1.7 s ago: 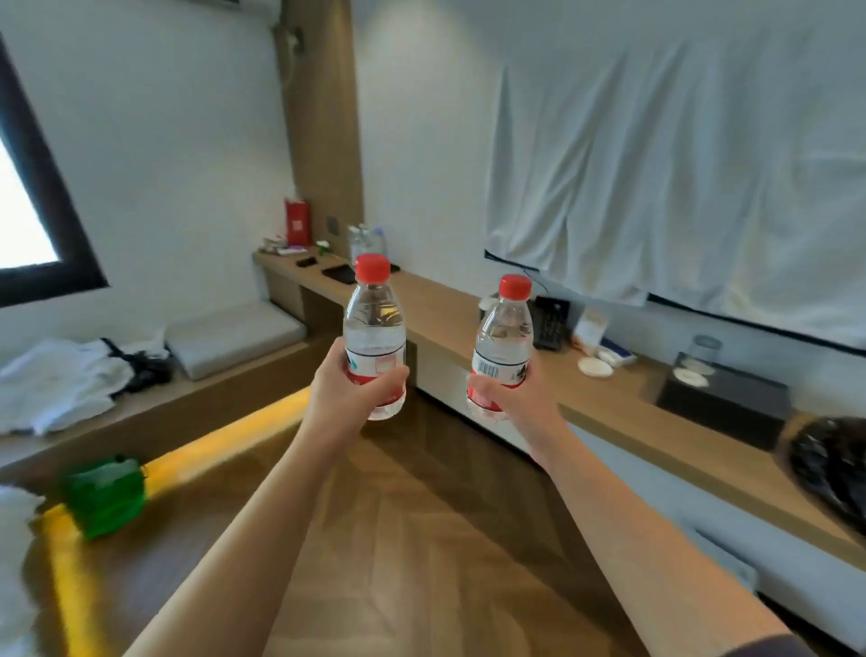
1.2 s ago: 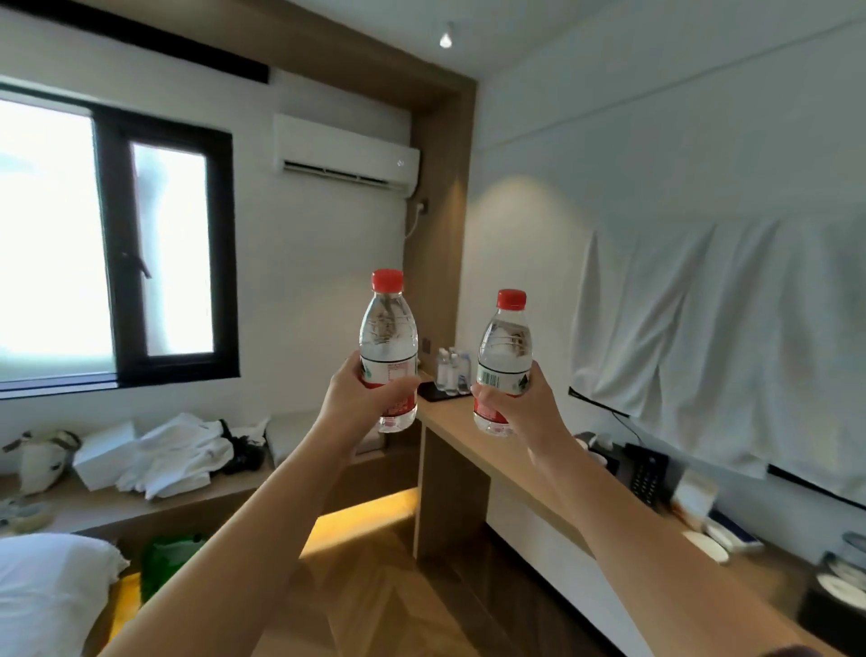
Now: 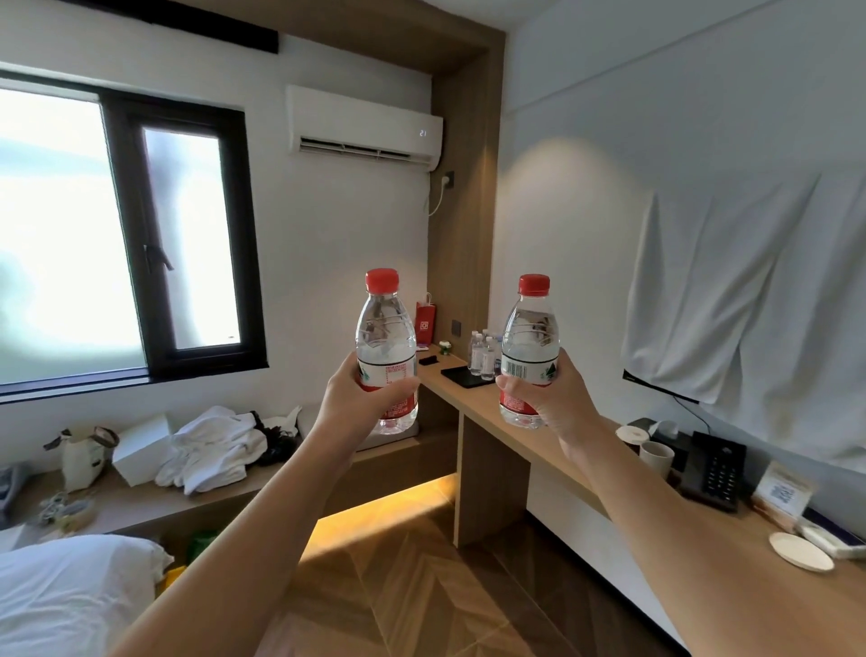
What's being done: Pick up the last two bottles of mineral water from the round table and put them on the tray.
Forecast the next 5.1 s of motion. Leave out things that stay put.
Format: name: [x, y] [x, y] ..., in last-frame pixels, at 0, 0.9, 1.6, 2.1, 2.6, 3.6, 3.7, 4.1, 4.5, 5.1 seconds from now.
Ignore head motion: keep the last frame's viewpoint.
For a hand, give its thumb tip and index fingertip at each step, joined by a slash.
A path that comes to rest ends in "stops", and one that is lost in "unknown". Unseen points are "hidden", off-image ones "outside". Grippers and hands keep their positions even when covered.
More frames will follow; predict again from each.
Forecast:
small red-capped water bottle: [386, 352] [434, 309] [406, 295] [418, 303] [433, 315] [441, 348] [444, 351] [456, 360] [460, 365] [458, 358]
small red-capped water bottle: [529, 351] [510, 313] [470, 302] [467, 308] [471, 319] [464, 351] [467, 354] [470, 361] stops
left hand: [415, 380]/[389, 350] [453, 325]/[435, 311] [416, 305]/[409, 294] [426, 312]/[419, 302] [441, 323]/[434, 315] [443, 352]/[443, 348] [446, 355]/[446, 351] [453, 365]/[457, 360] [456, 369]/[461, 364] [450, 357]/[464, 353]
right hand: [497, 380]/[519, 340] [494, 330]/[506, 309] [450, 306]/[470, 307] [453, 315]/[469, 307] [460, 330]/[470, 317] [454, 358]/[468, 352] [456, 362]/[471, 356] [460, 370]/[471, 364] [462, 372]/[473, 365] [469, 365]/[481, 362]

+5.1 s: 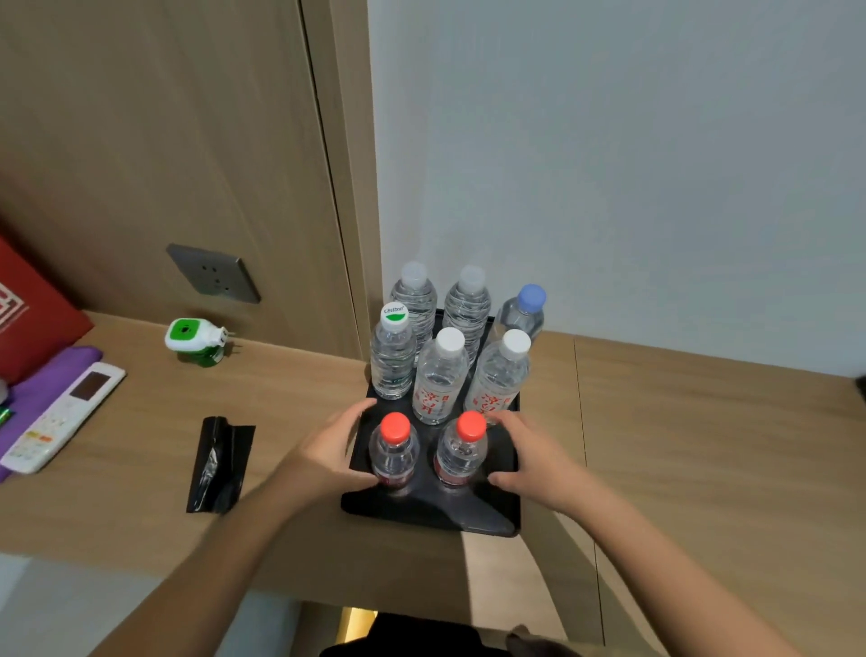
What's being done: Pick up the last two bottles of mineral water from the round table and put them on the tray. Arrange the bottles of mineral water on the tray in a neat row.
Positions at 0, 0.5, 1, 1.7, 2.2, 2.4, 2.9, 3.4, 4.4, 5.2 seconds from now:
blue-capped water bottle: [518, 320] [518, 320] [518, 320] [518, 320] [518, 320] [518, 320] [518, 320] [511, 313] [490, 291] [490, 290]
clear ribbed water bottle: [467, 305] [467, 305] [463, 315] [450, 297] [446, 290] [444, 288] [448, 279] stops
left hand: [376, 483]/[375, 400] [372, 337]/[391, 284] [411, 279]/[417, 263] [415, 268]/[411, 253] [403, 241]/[411, 230] [400, 245]/[410, 229] [407, 264]/[422, 234] [405, 271]/[453, 218] [422, 277]/[443, 223] [431, 352]/[440, 329]
right hand: [489, 481]/[484, 415] [519, 358]/[511, 309] [468, 288]/[453, 263] [455, 264]/[449, 254] [448, 258]/[448, 247] [445, 258]/[446, 242] [489, 280]/[494, 259] [509, 295]/[518, 287] [489, 268]/[499, 254] [471, 334]/[482, 314]

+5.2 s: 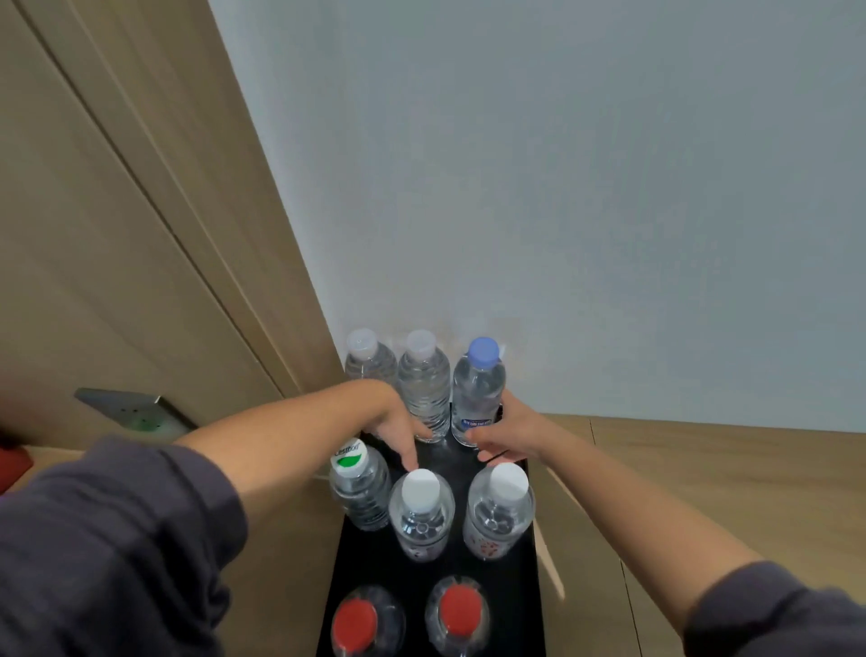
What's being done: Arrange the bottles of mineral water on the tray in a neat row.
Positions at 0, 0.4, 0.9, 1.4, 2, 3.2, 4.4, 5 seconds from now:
green-and-white-capped water bottle: [360, 485] [360, 485] [360, 485] [360, 485] [367, 487] [371, 450] [373, 454] [367, 438]
white-capped water bottle with red lettering: [422, 515] [422, 515] [422, 515] [422, 515] [423, 518] [423, 441] stops
white-capped water bottle with red lettering: [498, 511] [498, 511] [498, 511] [498, 511] [498, 511] [498, 511] [478, 446] [483, 439]
left hand: [415, 470]/[427, 430] [415, 456]/[428, 429] [415, 461]/[416, 432] [396, 447]/[380, 433] [356, 449]/[369, 427] [349, 407]/[364, 400] [341, 423]/[365, 389] [362, 477]/[355, 418]
right hand: [464, 436]/[477, 405] [463, 439]/[475, 415] [463, 443]/[479, 415] [481, 432]/[487, 396] [418, 518]/[418, 475] [424, 411]/[427, 383] [479, 421]/[487, 400] [467, 474]/[497, 428]

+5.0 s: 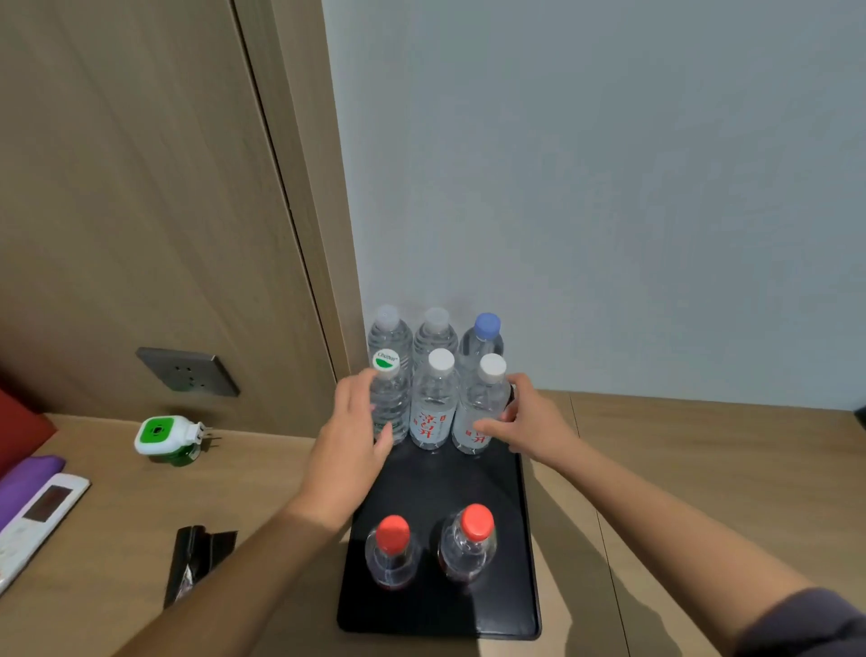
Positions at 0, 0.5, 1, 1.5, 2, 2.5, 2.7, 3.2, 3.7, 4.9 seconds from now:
left hand: [388, 425]/[384, 374] [429, 439]/[404, 456] [431, 428]/[394, 452] [434, 405]/[408, 406] [450, 366]/[438, 353] [427, 428]/[407, 434] [408, 465]/[411, 452] [424, 469]/[426, 440] [426, 459]/[428, 434] [376, 518]/[397, 517]
right hand: [474, 426]/[497, 390] [464, 434]/[482, 419] [461, 434]/[480, 415] [461, 434]/[480, 412] [461, 434]/[479, 412] [461, 433]/[480, 413] [460, 434]/[480, 414] [461, 436]/[482, 415] [462, 438]/[481, 416] [497, 518]/[461, 496]

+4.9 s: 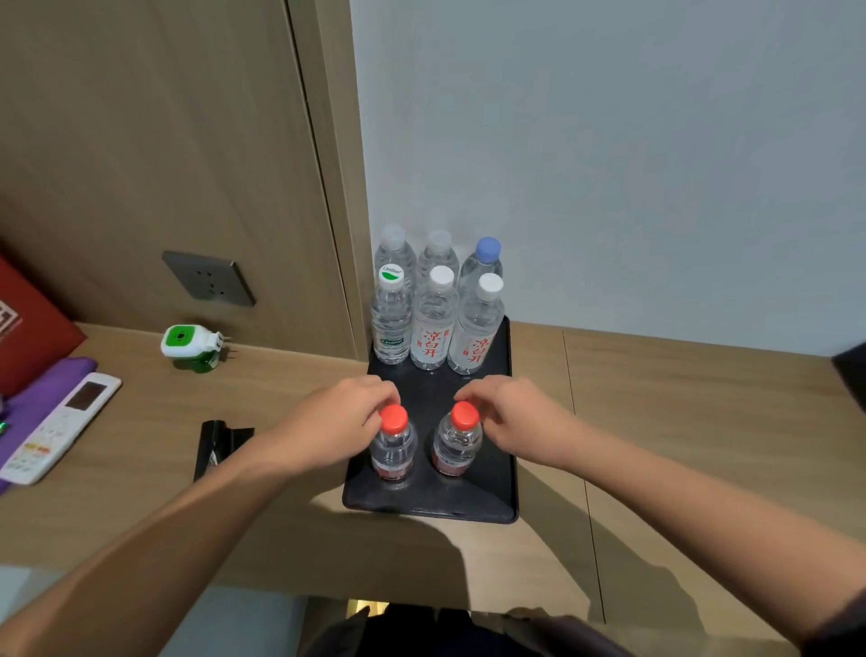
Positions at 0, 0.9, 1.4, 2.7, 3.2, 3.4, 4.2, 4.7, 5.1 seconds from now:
small red-capped water bottle: [392, 444] [388, 397] [385, 381] [389, 374] [387, 372] stops
small red-capped water bottle: [457, 439] [450, 403] [442, 388] [432, 368] stops
left hand: [379, 407]/[397, 408] [395, 382]/[387, 362] [382, 364]/[394, 342] [383, 354]/[401, 340] [382, 359]/[390, 337] [374, 348]/[386, 340] [374, 344]/[385, 335] [384, 393]/[370, 361] [394, 390]/[379, 364]
right hand: [484, 412]/[454, 395] [452, 387]/[451, 367] [436, 368]/[449, 344] [424, 344]/[443, 335] [424, 343]/[441, 332] [423, 348]/[443, 342] [421, 347]/[441, 342] [421, 393]/[439, 374] [416, 394]/[436, 378]

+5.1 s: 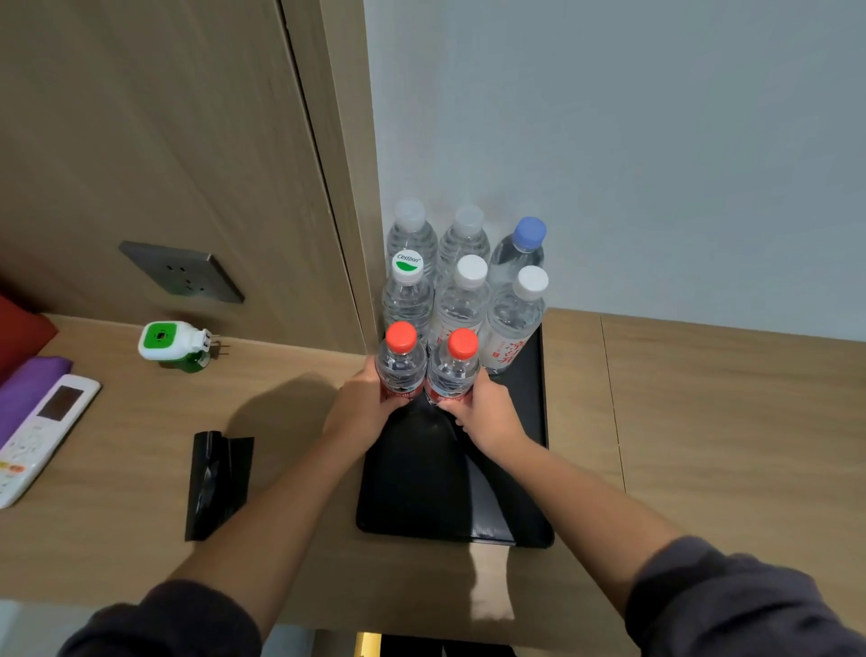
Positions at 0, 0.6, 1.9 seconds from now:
left hand: [411, 396]/[392, 364] [413, 399]/[388, 369] [472, 391]/[372, 386]
right hand: [436, 399]/[458, 378] [443, 409]/[462, 380] [483, 367]/[503, 323]

